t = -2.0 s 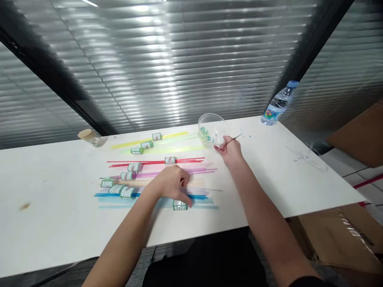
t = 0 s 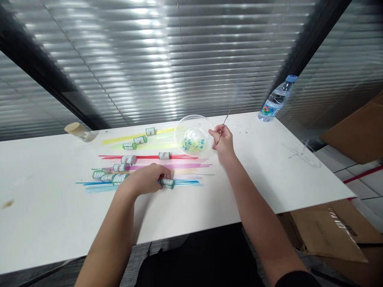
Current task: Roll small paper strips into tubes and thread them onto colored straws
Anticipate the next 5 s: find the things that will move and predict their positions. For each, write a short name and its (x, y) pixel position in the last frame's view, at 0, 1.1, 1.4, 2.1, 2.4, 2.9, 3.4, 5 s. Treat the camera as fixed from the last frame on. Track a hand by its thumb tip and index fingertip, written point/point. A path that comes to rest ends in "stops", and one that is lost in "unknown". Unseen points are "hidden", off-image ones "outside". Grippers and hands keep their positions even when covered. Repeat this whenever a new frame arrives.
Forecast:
small metal scissors: (222, 129) (225, 134) (224, 135) (215, 136) (216, 137) (216, 136) (218, 135) (240, 120)
clear plastic bowl of clippings: (194, 136) (199, 134) (198, 135) (192, 144) stops
light blue straw bundle: (145, 186) (148, 187) (148, 187) (148, 191) (147, 191) (147, 191) (145, 194) (142, 187)
left hand: (158, 186)/(166, 183) (173, 187)/(173, 182) (178, 186)/(176, 186) (178, 190)/(180, 192) (180, 188)/(182, 189) (181, 194)/(180, 195) (181, 182)/(184, 184) (182, 164)/(181, 155)
right hand: (209, 130)/(217, 132) (213, 135)/(222, 135) (212, 135)/(222, 135) (203, 136)/(211, 138) (205, 134)/(212, 137) (205, 133)/(213, 137) (207, 133)/(213, 136) (224, 128)/(230, 125)

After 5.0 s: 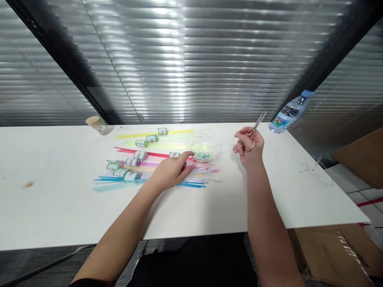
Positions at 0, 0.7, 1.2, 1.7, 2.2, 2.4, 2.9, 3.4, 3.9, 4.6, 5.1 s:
small metal scissors: (254, 129) (292, 157) (227, 139) (228, 139) (224, 141) (225, 140) (228, 139) (233, 140) (236, 140) (232, 141) (227, 141)
clear plastic bowl of clippings: (204, 148) (204, 148) (202, 146) (201, 146) (199, 146) (200, 146) (202, 144) (207, 142) (211, 140) (206, 137) (201, 141)
light blue straw bundle: (153, 183) (149, 192) (149, 192) (149, 192) (149, 192) (149, 191) (157, 173) (164, 165) (159, 176) (159, 178) (162, 173)
dark blue straw bundle: (150, 181) (150, 181) (150, 181) (150, 181) (150, 181) (150, 181) (156, 170) (159, 162) (153, 174) (153, 176) (157, 168)
red straw bundle: (160, 155) (160, 155) (160, 155) (158, 153) (161, 152) (161, 152) (161, 152) (164, 149) (164, 149) (171, 148) (171, 148)
pink straw bundle: (165, 161) (165, 161) (165, 161) (164, 160) (164, 155) (165, 155) (165, 155) (167, 152) stops
purple straw bundle: (168, 166) (168, 166) (168, 166) (167, 166) (166, 163) (167, 163) (166, 161) (169, 155) stops
pale orange straw bundle: (153, 170) (153, 170) (153, 170) (153, 170) (156, 162) (155, 163) (154, 161) (158, 157) (158, 156) (161, 155) (161, 155)
translucent gray straw bundle: (156, 175) (156, 175) (156, 175) (156, 175) (160, 169) (155, 172) (156, 166) (162, 159) (148, 167) (161, 158) (161, 158)
single translucent pale blue straw: (214, 144) (238, 147) (196, 148) (197, 145) hidden hidden hidden hidden hidden (198, 177) (200, 180)
left hand: (192, 166)/(192, 157) (194, 167)/(184, 143) (194, 164)/(194, 152) (187, 158)/(192, 148) (188, 195)/(182, 175) (171, 202)/(178, 184) (172, 177)/(181, 177) (178, 169)/(187, 162) (165, 156)/(169, 147) (181, 177)/(190, 167) (178, 175)/(188, 176)
right hand: (237, 136)/(243, 133) (286, 144)/(289, 153) (216, 138)/(222, 141) (215, 137)/(221, 140) (214, 143)/(219, 141) (215, 143)/(219, 141) (217, 141)/(222, 139) (222, 137)/(227, 138) (227, 135)/(232, 139) (222, 136)/(227, 138) (217, 139)/(222, 139)

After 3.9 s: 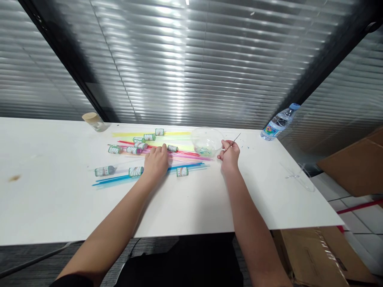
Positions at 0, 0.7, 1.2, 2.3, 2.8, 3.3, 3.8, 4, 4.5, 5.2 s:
small metal scissors: (231, 144) (227, 145) (223, 145) (224, 145) (221, 144) (217, 144) (212, 145) (212, 145) (213, 144) (208, 150)
clear plastic bowl of clippings: (208, 143) (203, 140) (198, 143) (199, 144) (195, 143) (193, 142) (188, 144) stops
light blue straw bundle: (154, 176) (155, 178) (158, 173) (160, 170) (160, 170) (165, 165) (163, 164) stops
dark blue straw bundle: (149, 174) (149, 175) (154, 167) (155, 165) (155, 165) (162, 162) (159, 161) stops
translucent gray straw bundle: (144, 167) (158, 158) (158, 157) (157, 160) (157, 160) (159, 158) (159, 158) (159, 158) hidden hidden
single translucent pale blue straw: hidden (193, 178) (195, 181) (218, 224) (172, 184) (138, 155) (175, 167) (177, 166) (154, 149) (155, 152)
left hand: (162, 156)/(166, 148) (177, 178)/(186, 169) (174, 175)/(183, 177) (203, 195)/(212, 191) (158, 172)/(172, 166) (173, 166)/(176, 168) (172, 171)/(174, 168) (177, 171)/(176, 168) (169, 147)/(169, 149) (173, 148)/(171, 148)
right hand: (222, 139)/(227, 143) (218, 140)/(223, 142) (213, 142)/(218, 143) (214, 142)/(219, 144) (212, 142)/(216, 142) (208, 143)/(212, 143) (204, 145)/(208, 144) (203, 145)/(207, 145) (203, 145)/(208, 138) (198, 151)/(203, 152)

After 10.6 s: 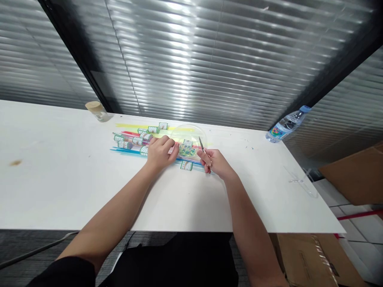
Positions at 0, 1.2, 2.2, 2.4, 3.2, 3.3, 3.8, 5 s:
small metal scissors: (204, 151) (216, 167) (218, 151) (213, 146) (206, 150) (205, 153) (203, 154) (202, 153)
right hand: (196, 150)/(205, 162) (219, 185)/(222, 177) (205, 161)/(216, 159) (199, 152)/(209, 154) (197, 151)/(205, 164) (195, 153)/(203, 165) (193, 154)/(204, 167) (192, 153)/(203, 165)

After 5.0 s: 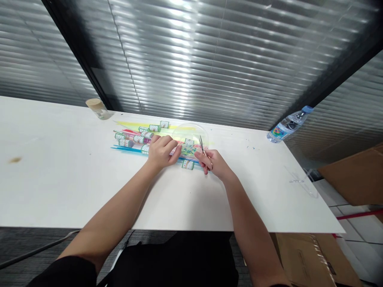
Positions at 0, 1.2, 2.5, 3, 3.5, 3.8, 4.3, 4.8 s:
right hand: (194, 152)/(204, 164) (191, 156)/(205, 166) (189, 159)/(203, 166) stops

